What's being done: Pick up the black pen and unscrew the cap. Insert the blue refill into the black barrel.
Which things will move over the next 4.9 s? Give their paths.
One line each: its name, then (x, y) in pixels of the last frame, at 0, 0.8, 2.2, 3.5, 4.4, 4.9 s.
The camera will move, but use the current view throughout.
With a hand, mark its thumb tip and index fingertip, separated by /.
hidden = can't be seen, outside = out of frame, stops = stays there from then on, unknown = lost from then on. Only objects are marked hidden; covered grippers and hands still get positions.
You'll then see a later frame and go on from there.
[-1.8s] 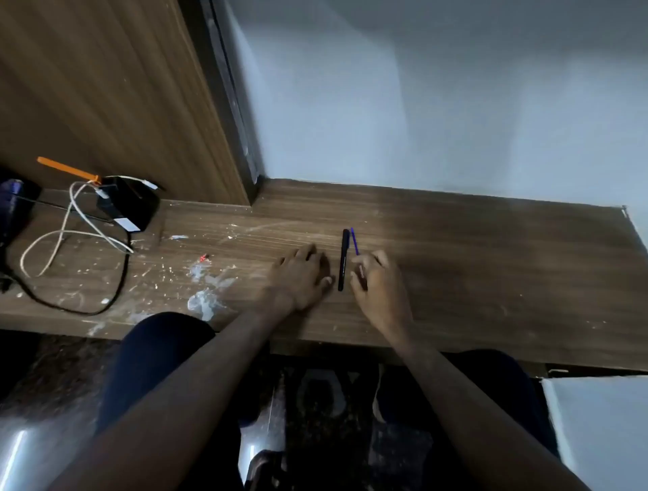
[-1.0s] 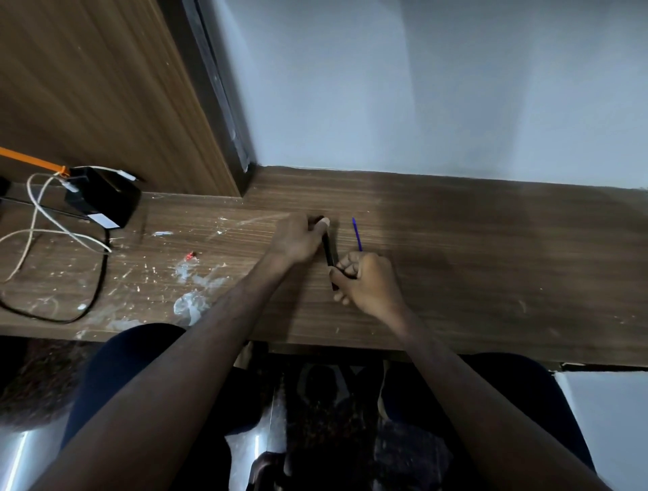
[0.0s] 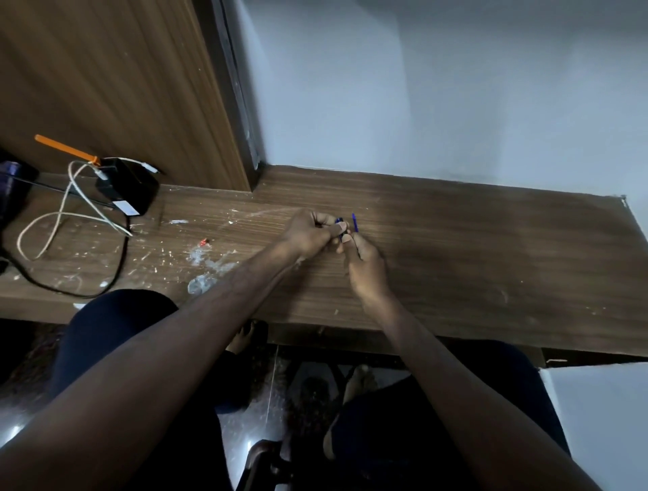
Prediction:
black pen barrel: (349, 263) (360, 270) (354, 262) (349, 267) (353, 281) (354, 278)
black pen cap: (339, 226) (317, 239) hidden hidden (320, 236) (320, 236)
black pen grip section with blue tip: hidden (349, 233) (349, 227) (342, 230) (325, 219) (333, 226)
left hand: (341, 226)/(339, 234) (320, 234)/(313, 233) (350, 223)/(354, 225) (340, 226)/(348, 228) (329, 213)/(319, 218) (341, 229)/(321, 232)
right hand: (348, 235)/(338, 251) (350, 247)/(337, 244) (348, 248)/(347, 249) (336, 245)/(343, 247) (340, 268)/(347, 266) (340, 265)/(345, 263)

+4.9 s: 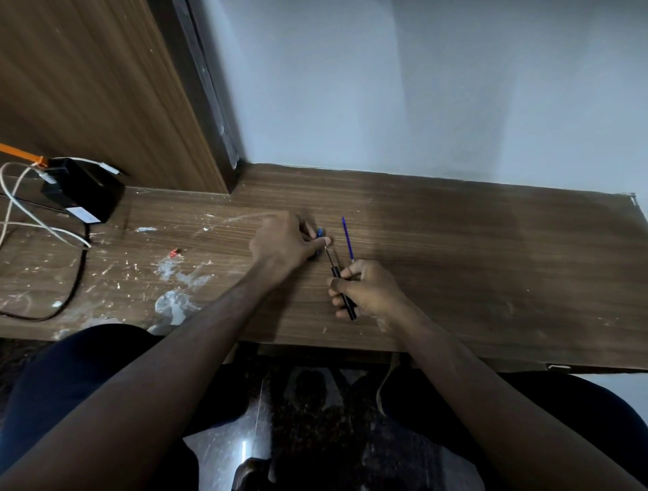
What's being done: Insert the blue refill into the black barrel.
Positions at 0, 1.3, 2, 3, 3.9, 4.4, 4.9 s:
black pen barrel: (344, 294) (364, 278) (366, 260) (345, 267) (338, 255) (318, 255) (309, 261)
black pen grip section with blue tip: (321, 234) (344, 248) (344, 248) (344, 248) (344, 249) (343, 249) (365, 251)
blue pen refill: (349, 245) (349, 245) (349, 245) (313, 224) (319, 231) (297, 232) (306, 234)
left hand: (330, 238)/(307, 241) (321, 217)/(314, 223) (314, 228)/(310, 234) (318, 210)/(318, 220) (341, 244)/(331, 255) (321, 239)/(298, 254) (320, 241)/(305, 255)
right hand: (329, 280)/(335, 277) (358, 284)/(361, 290) (356, 259)/(362, 273) (337, 265)/(328, 263) (331, 253)/(343, 246) (352, 259)/(344, 245) (371, 261)/(360, 257)

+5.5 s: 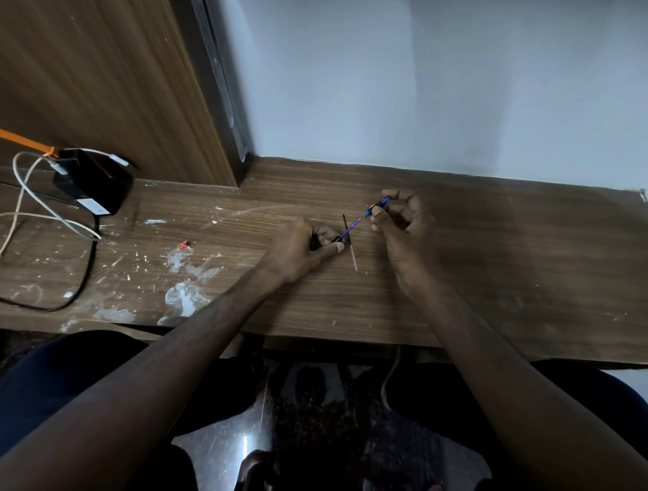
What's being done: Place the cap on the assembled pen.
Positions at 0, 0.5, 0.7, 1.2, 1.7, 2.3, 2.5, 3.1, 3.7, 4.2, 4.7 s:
black pen barrel: (330, 244) (328, 246) (327, 247) (326, 246) (324, 249) (326, 250) (326, 250) (328, 252) (327, 260) (332, 263) (332, 265)
black pen grip section with blue tip: (378, 207) (373, 212) (370, 214) (372, 216) (375, 215) (354, 229) (354, 229) (359, 230) (352, 225) stops
left hand: (339, 245)/(328, 254) (337, 248)/(328, 254) (337, 249)/(334, 254) (335, 247)/(325, 254) (335, 247)/(325, 251) (340, 245)/(332, 251) (340, 246)/(330, 251) (343, 242)/(329, 252) (344, 242)/(342, 254) (347, 244)/(345, 255) (348, 245)/(347, 257)
right hand: (376, 213)/(383, 200) (373, 220)/(378, 205) (371, 220)/(376, 206) (371, 220)/(377, 208) (374, 220)/(380, 208) (354, 232)/(361, 222) (353, 233)/(355, 225) (348, 223)/(353, 241) (354, 221)/(349, 221) (352, 223)/(356, 228) (355, 218)/(351, 226)

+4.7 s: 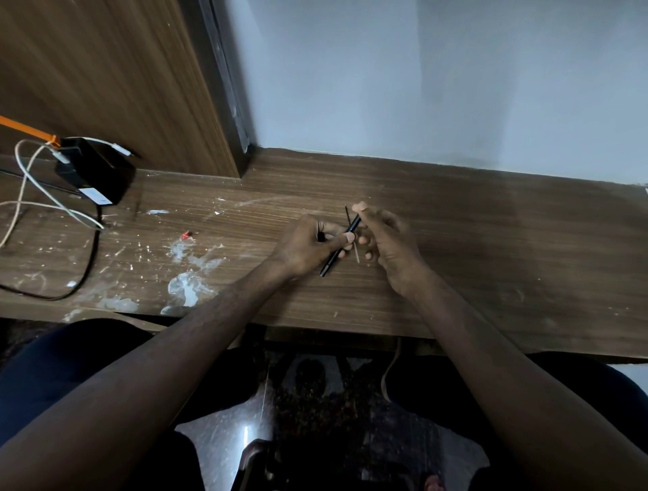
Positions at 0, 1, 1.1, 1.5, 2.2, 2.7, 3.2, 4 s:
black pen barrel: (334, 256) (338, 260) (337, 258) (342, 256) (347, 245) (365, 252) (358, 242) (343, 245)
black pen cap: (320, 236) (320, 236) (320, 236) (320, 236) (318, 233) (317, 231) (313, 204) (309, 197)
black pen grip section with blue tip: (356, 220) (355, 221) (357, 221) (353, 216) (354, 204) (363, 213) (341, 212) (323, 219)
left hand: (350, 236)/(349, 248) (352, 239)/(354, 252) (353, 238)/(351, 250) (353, 234)/(354, 245) (344, 204)/(345, 225) (327, 239)/(325, 224) (314, 199)/(314, 187) (308, 191)/(303, 188)
right hand: (358, 208)/(354, 217) (352, 217)/(347, 219) (353, 218)/(350, 221) (359, 210)/(353, 221) (338, 246)/(345, 247) (358, 255)/(363, 253) (356, 247)/(353, 245) (341, 255)/(341, 246)

